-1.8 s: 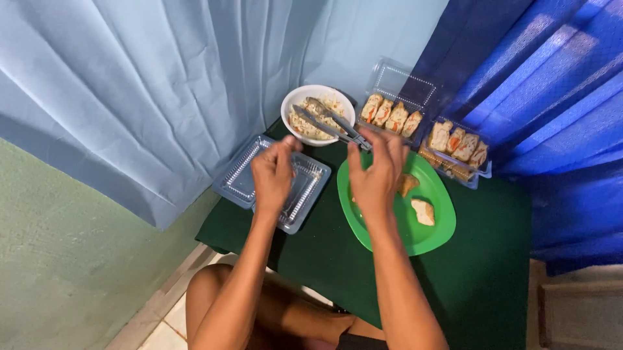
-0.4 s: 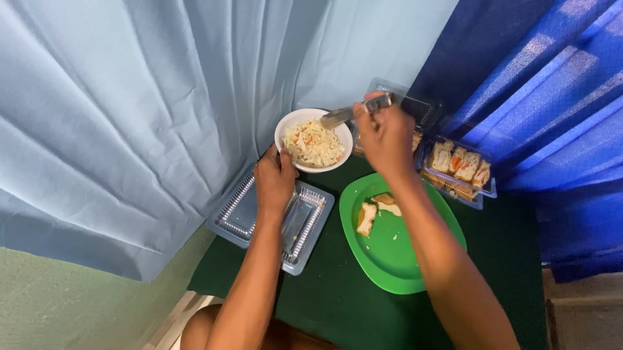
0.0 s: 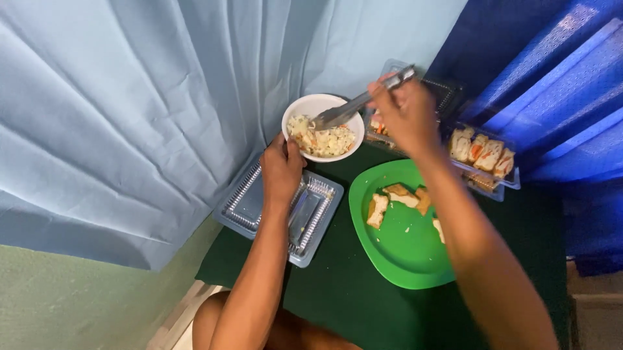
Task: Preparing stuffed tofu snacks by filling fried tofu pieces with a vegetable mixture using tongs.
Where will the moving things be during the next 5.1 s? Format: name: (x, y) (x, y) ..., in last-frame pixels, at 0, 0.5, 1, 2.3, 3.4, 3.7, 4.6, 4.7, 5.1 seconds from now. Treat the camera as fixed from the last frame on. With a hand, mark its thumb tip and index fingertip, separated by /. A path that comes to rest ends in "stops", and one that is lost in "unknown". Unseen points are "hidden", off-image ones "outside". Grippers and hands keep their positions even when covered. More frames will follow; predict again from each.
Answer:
metal tongs: (362, 100) (360, 104) (358, 92) (370, 103) (363, 112) (336, 126) (350, 108) (341, 117) (346, 118)
right hand: (374, 87)/(378, 86) (358, 96)/(364, 104) (361, 80)/(369, 71) (371, 91)/(384, 97) (366, 104)/(373, 97) (338, 123)/(340, 113) (348, 101)/(359, 96) (337, 113)/(348, 107) (344, 124)/(350, 111)

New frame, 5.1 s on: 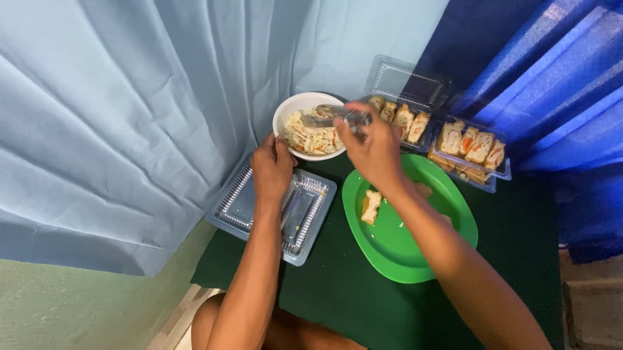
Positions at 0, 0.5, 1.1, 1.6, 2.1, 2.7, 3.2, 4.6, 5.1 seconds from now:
metal tongs: (336, 118) (341, 141) (337, 145) stops
left hand: (282, 141)/(285, 136) (281, 137)/(268, 128) (251, 200)/(234, 182) (279, 215)/(269, 195) (276, 216)/(283, 204) (316, 216)/(329, 212) (368, 206)/(371, 189) (376, 214)/(372, 194) (376, 212)/(374, 195)
right hand: (332, 123)/(339, 110) (345, 169)/(358, 142) (308, 235)/(315, 233) (313, 227)/(320, 205) (331, 218)/(327, 211) (409, 173)/(406, 177) (384, 212)/(384, 200) (383, 212)/(381, 199) (379, 210)/(380, 192)

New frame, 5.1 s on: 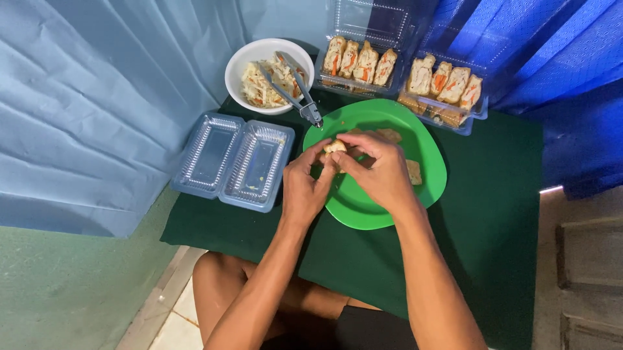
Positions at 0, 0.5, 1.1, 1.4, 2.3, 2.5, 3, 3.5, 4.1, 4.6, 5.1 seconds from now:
right hand: (337, 157)/(336, 137) (345, 152)/(341, 134) (349, 153)/(343, 135) (342, 157)/(339, 144) (349, 154)/(343, 138) (348, 158)/(345, 144) (352, 161)/(346, 146) (341, 163)/(337, 146) (346, 153)/(345, 138) (350, 149)/(354, 128) (337, 154)/(346, 128)

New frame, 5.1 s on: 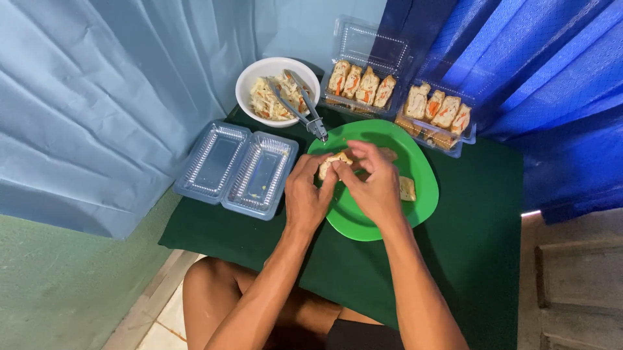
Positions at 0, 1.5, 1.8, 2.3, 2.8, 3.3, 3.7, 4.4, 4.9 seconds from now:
fried tofu piece: (334, 163) (335, 162) (336, 162) (333, 151) (332, 156) (332, 157) (332, 160) (337, 165) (338, 162)
left hand: (333, 166)/(335, 156) (328, 167)/(333, 153) (330, 166)/(332, 152) (325, 160)/(324, 146) (319, 157)/(322, 146) (321, 160)/(323, 149) (323, 160)/(325, 150) (332, 166)/(333, 153) (331, 164)/(330, 154)
right hand: (336, 167)/(346, 143) (343, 164)/(347, 153) (344, 162)/(345, 151) (332, 155)/(329, 142) (338, 156)/(335, 143) (338, 159)/(337, 146) (333, 160)/(334, 148) (347, 163)/(341, 152) (353, 159)/(351, 145)

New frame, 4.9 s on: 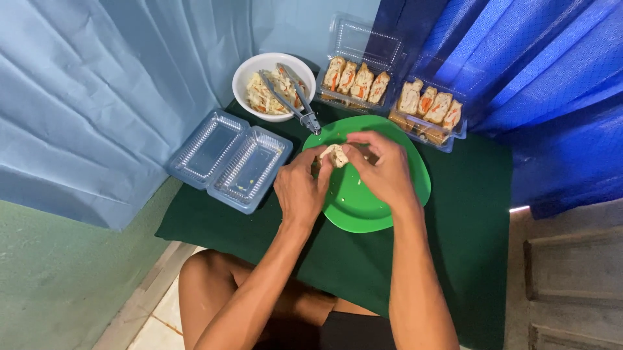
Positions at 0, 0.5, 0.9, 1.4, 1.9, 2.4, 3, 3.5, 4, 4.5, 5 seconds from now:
metal tongs: (290, 98) (290, 98) (290, 98) (290, 98) (290, 98) (290, 98) (290, 98) (291, 77) (307, 59) (292, 79) (283, 81)
fried tofu piece: (333, 157) (330, 151) (334, 158) (334, 157) (337, 156) (331, 159) (262, 112) (241, 69) (242, 72) (240, 77) (234, 75)
left hand: (326, 157)/(325, 149) (324, 157)/(322, 147) (326, 159)/(332, 140) (323, 155)/(326, 144) (342, 185)/(328, 127) (336, 174)/(336, 134) (283, 133)/(250, 99) (261, 81)/(226, 52) (263, 87)/(222, 56) (260, 91)/(227, 64) (252, 86)/(221, 65)
right hand: (347, 153)/(345, 140) (339, 155)/(343, 144) (343, 155)/(341, 144) (338, 152)/(338, 138) (343, 151)/(341, 138) (337, 154)/(337, 141) (342, 142)/(338, 140) (303, 90)/(317, 73) (315, 67)/(332, 53) (298, 84)/(312, 72) (285, 84)/(298, 78)

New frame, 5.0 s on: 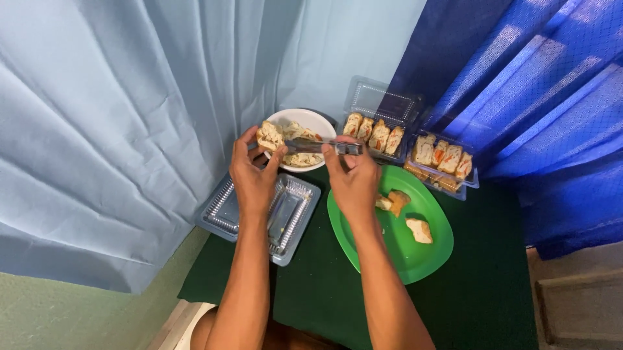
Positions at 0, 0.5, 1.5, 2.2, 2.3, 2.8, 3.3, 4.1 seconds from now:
metal tongs: (323, 147) (327, 139) (332, 120) (329, 106) (336, 108) (323, 131) (321, 124) (339, 130)
right hand: (320, 146)/(332, 140) (330, 135)/(343, 132) (337, 115)/(344, 109) (333, 98)/(339, 92) (341, 95)/(353, 99) (335, 123)/(339, 115) (330, 121)/(336, 109) (349, 127)/(358, 113)

